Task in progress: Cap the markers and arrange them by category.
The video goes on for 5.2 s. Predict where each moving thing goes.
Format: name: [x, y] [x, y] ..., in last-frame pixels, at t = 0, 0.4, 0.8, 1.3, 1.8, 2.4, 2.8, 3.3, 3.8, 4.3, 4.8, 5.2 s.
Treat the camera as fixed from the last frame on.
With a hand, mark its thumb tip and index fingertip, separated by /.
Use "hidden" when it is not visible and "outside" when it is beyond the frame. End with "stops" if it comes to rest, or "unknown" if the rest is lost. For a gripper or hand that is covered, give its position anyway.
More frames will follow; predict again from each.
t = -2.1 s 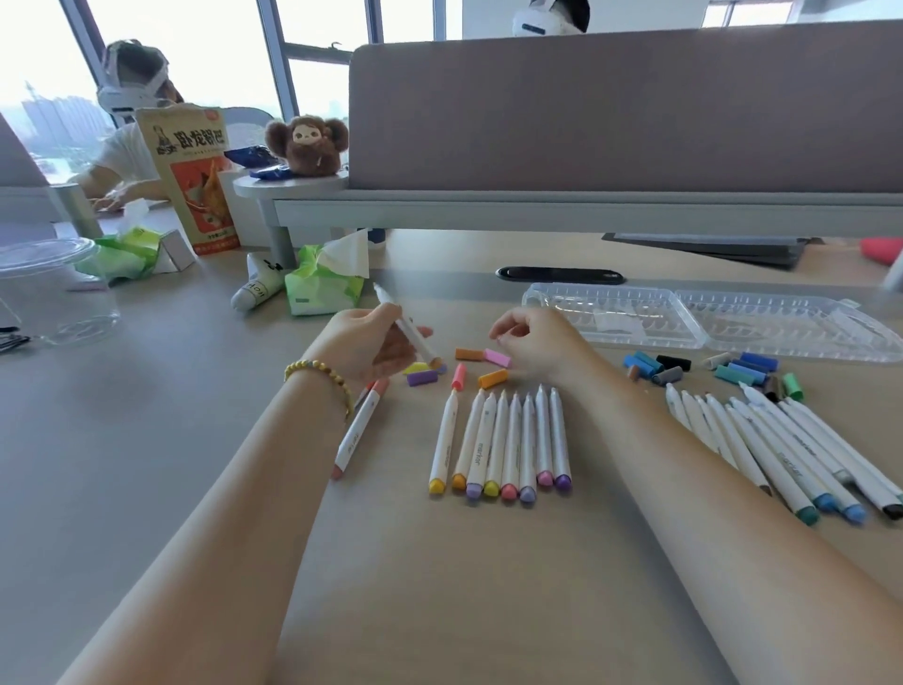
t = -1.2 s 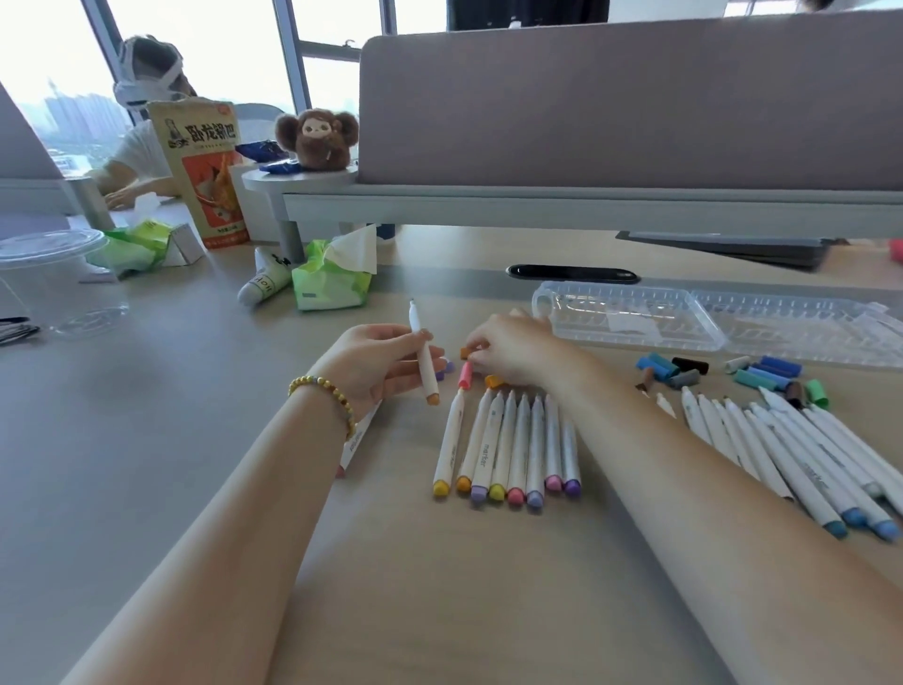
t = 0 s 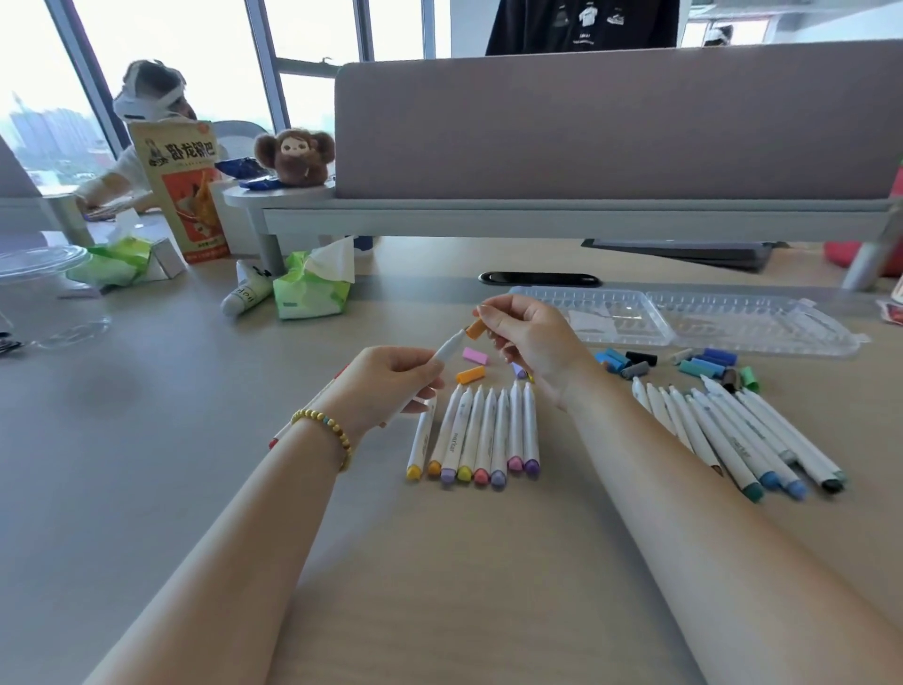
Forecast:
white marker with tan-orange end: [430, 371] [421, 382] [405, 381] [360, 428] [357, 434] [354, 441] [352, 446] [352, 446] [352, 446] [352, 446] [352, 446] hidden
tan-orange cap: [476, 329] [457, 334] [443, 329] [389, 394] hidden hidden hidden hidden hidden hidden hidden hidden
white marker with orange end: [444, 431] [444, 431] [444, 431] [444, 431] [444, 431] [453, 411] [390, 351] [399, 365] [409, 371] [420, 385] [419, 387] [413, 374]
orange cap: [470, 374] [470, 374] [470, 374] [470, 374] [470, 374] [470, 374] [470, 374] [466, 378] [478, 352] [476, 326] [458, 341] [436, 315]
left hand: [437, 358]/[449, 359] [438, 362]/[452, 379] [429, 359]/[443, 375] [391, 386]/[358, 414] [447, 397]/[430, 392] [462, 398]/[429, 410] [395, 340]/[403, 357] [408, 353]/[415, 363] [422, 362]/[431, 368] [439, 366]/[448, 383] [439, 371]/[449, 386] [429, 351]/[446, 361]
right hand: [481, 310]/[472, 316] [471, 317]/[452, 319] [472, 330]/[442, 309] [504, 327]/[468, 316] [499, 369]/[471, 376] [537, 347]/[494, 343] [555, 348]/[511, 344] [468, 362]/[455, 364] [478, 347]/[481, 352] [483, 304]/[467, 320] [466, 315]/[448, 326] [457, 304]/[437, 293]

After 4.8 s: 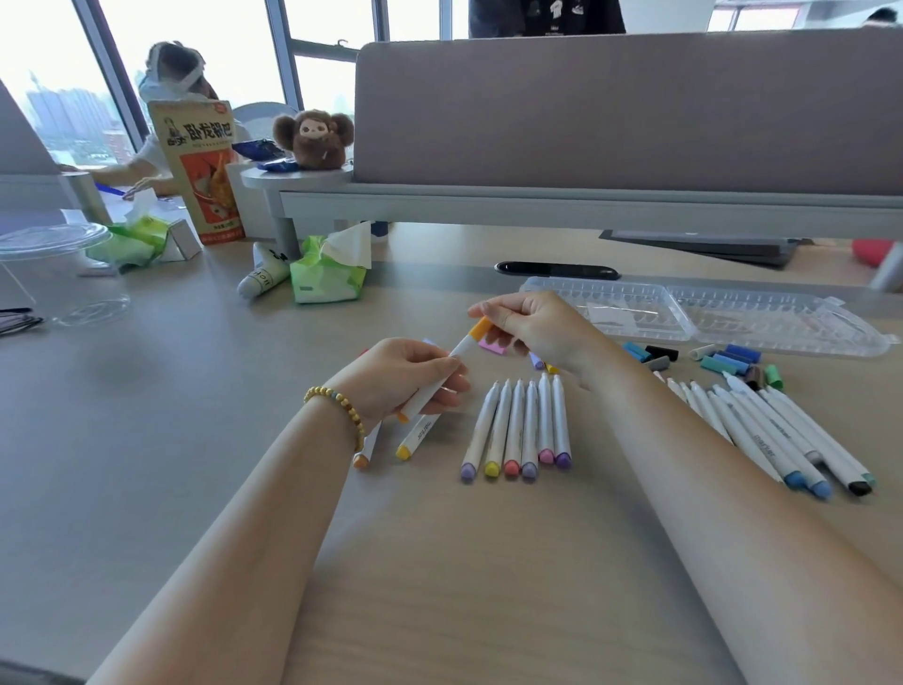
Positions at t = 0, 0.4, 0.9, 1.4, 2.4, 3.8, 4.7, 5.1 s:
white marker with orange end: [439, 374] [433, 361] [384, 415] [381, 416] stops
orange cap: [480, 329] [459, 301] [414, 363] hidden hidden hidden hidden [402, 370]
white marker with golden yellow end: [427, 419] [427, 419] [427, 419] [427, 419] [418, 358] [454, 379] [416, 406] [400, 418]
golden yellow cap: [552, 367] [552, 367] [552, 367] [552, 365] [551, 362] [484, 323] [435, 377] hidden
left hand: [459, 358]/[468, 374] [449, 338]/[466, 349] [417, 365]/[375, 396] [443, 362]/[421, 369] [422, 333]/[433, 351] [471, 354]/[480, 363] [435, 367]/[403, 383] [515, 395]/[495, 392]
right hand: [487, 303]/[468, 313] [478, 292]/[458, 279] [525, 295]/[505, 284] [495, 375]/[500, 373] [554, 353]/[555, 351] [488, 307]/[476, 311] [545, 327]/[511, 304] [577, 343]/[552, 335]

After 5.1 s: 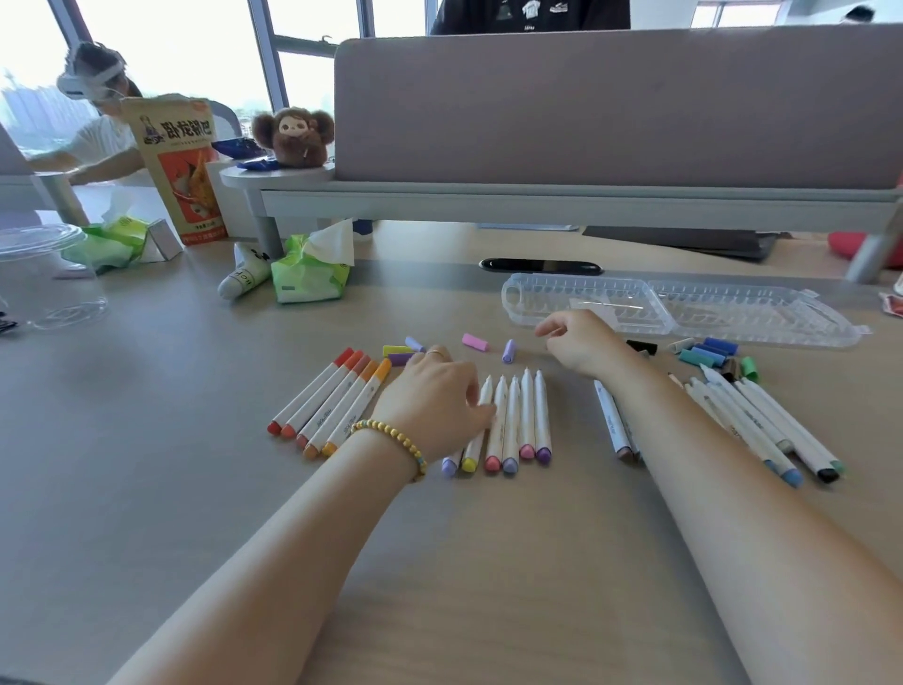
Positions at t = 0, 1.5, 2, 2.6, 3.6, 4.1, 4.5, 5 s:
white marker with lemon yellow end: [478, 427] [369, 336] [432, 372] [436, 374] [412, 367] hidden hidden hidden
lemon yellow cap: [397, 350] [411, 316] [494, 312] [491, 321] [448, 319] [439, 381] [448, 376] [448, 376]
left hand: [495, 392]/[476, 389] [374, 323]/[379, 338] [448, 359]/[451, 369] [448, 361]/[455, 375] [429, 342]/[433, 371] [442, 390]/[402, 400] [468, 363]/[438, 361] [511, 383]/[483, 387]
right hand: [557, 338]/[534, 331] [407, 307]/[413, 293] [499, 306]/[494, 306] [493, 292]/[483, 316] [460, 303]/[447, 304] [520, 300]/[496, 303] [533, 350]/[525, 359] [542, 356]/[550, 367]

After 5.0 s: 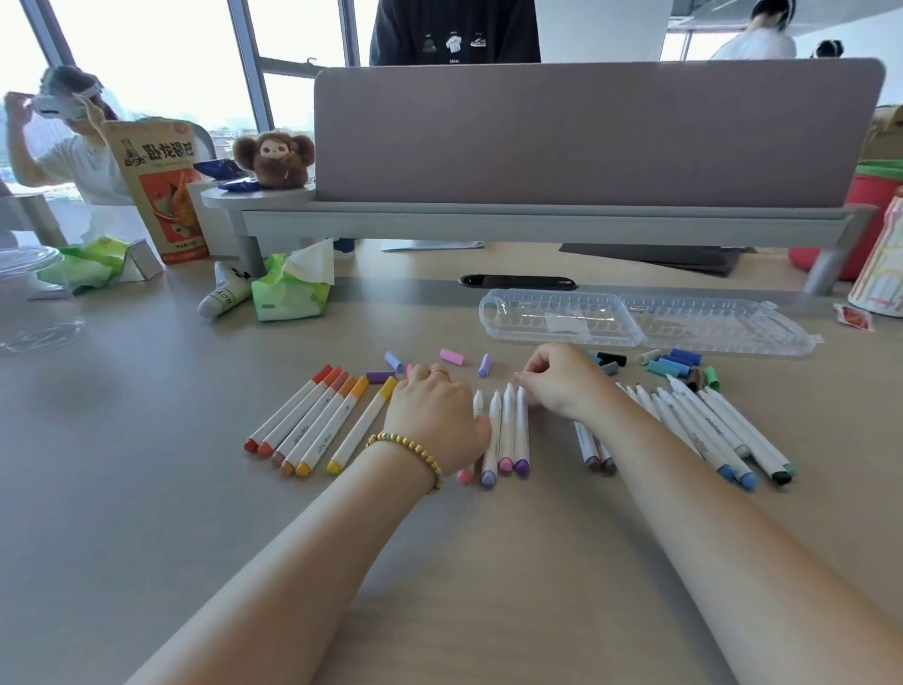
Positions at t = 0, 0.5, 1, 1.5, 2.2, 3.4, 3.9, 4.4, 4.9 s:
white marker with coral end: [471, 438] [394, 359] [364, 358] [392, 376] [384, 382] [303, 423] [309, 425] stops
coral cap: [410, 377] [410, 377] [425, 352] [442, 324] [425, 334] [338, 377] [348, 383] stops
left hand: [485, 396]/[458, 400] [403, 328]/[398, 362] [368, 336]/[372, 363] [405, 366]/[414, 369] [406, 365]/[414, 382] [339, 379]/[311, 406] [353, 372]/[329, 381] [517, 392]/[501, 393] [507, 408]/[482, 410]
right hand: [516, 369]/[523, 379] [477, 358]/[479, 368] [385, 367]/[422, 372] [452, 314]/[450, 311] [439, 321]/[428, 322] [435, 340]/[412, 338] [468, 337]/[441, 333] [522, 376]/[516, 380] [521, 372]/[515, 379]

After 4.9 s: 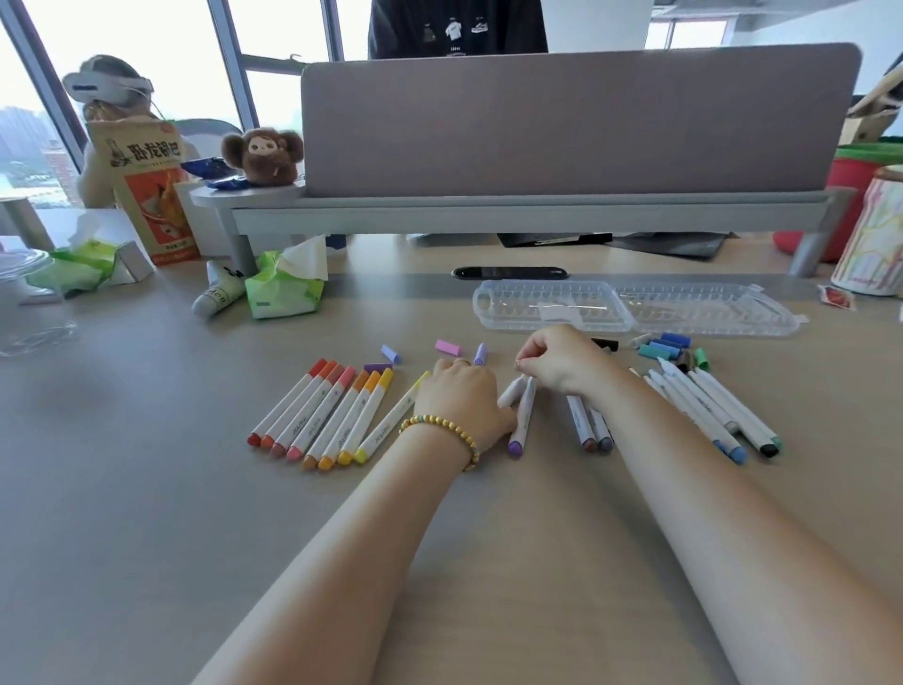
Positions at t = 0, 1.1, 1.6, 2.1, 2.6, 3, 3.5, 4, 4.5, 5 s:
white marker with pink end: [508, 397] [345, 349] [343, 355] [375, 378] [376, 378] [375, 374] [378, 374] [325, 414] [328, 422] [328, 422]
pink cap: [447, 347] [441, 341] [432, 313] [433, 311] [431, 317] [428, 313] [404, 326] [354, 368] hidden hidden
left hand: [504, 394]/[479, 398] [354, 337]/[371, 345] [356, 335]/[374, 352] [392, 359]/[403, 376] [394, 357]/[405, 374] [392, 352]/[405, 369] [392, 354]/[403, 372] [354, 364]/[324, 400] [360, 361]/[337, 382] [439, 396]/[411, 408]
right hand: [517, 360]/[511, 366] [451, 336]/[448, 336] [436, 310]/[431, 313] [436, 322]/[426, 316] [441, 293]/[425, 316] [439, 291]/[420, 312] [415, 308]/[393, 311] [475, 315]/[451, 296] [494, 317]/[467, 307] [506, 393]/[537, 407]

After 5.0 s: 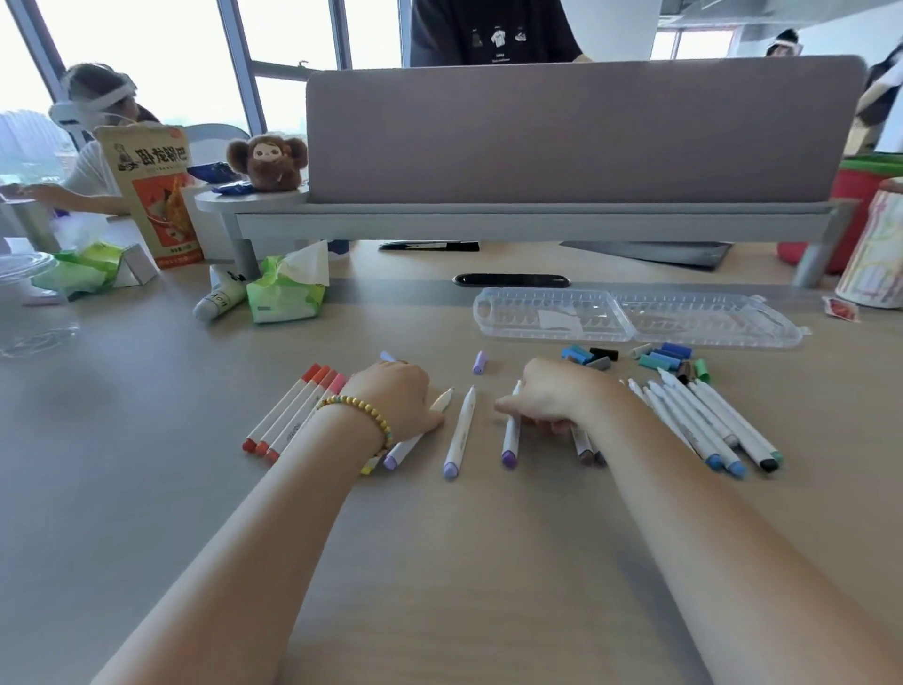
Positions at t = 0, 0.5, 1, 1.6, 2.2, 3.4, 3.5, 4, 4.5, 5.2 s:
white marker with dark purple end: [514, 424] [508, 363] [378, 318] [298, 333] [378, 351] [403, 362] [399, 365] [386, 364] [386, 406] [386, 449]
dark purple cap: hidden hidden hidden [363, 372] [448, 320] [452, 326] [439, 331] [413, 331] [405, 363] hidden
left hand: [435, 404]/[407, 416] [426, 355]/[426, 381] [381, 337]/[387, 352] [314, 330]/[326, 351] [392, 355]/[397, 367] [401, 368]/[412, 372] [403, 366]/[410, 375] [402, 346]/[395, 377] [406, 370]/[371, 414] [448, 381]/[420, 387]
right hand: [503, 402]/[533, 417] [506, 349]/[503, 371] [381, 302]/[385, 323] [365, 362]/[364, 360] [454, 311]/[441, 308] [461, 295]/[450, 319] [449, 301]/[435, 323] [428, 305]/[412, 318] [480, 310]/[457, 316] [484, 378]/[488, 400]

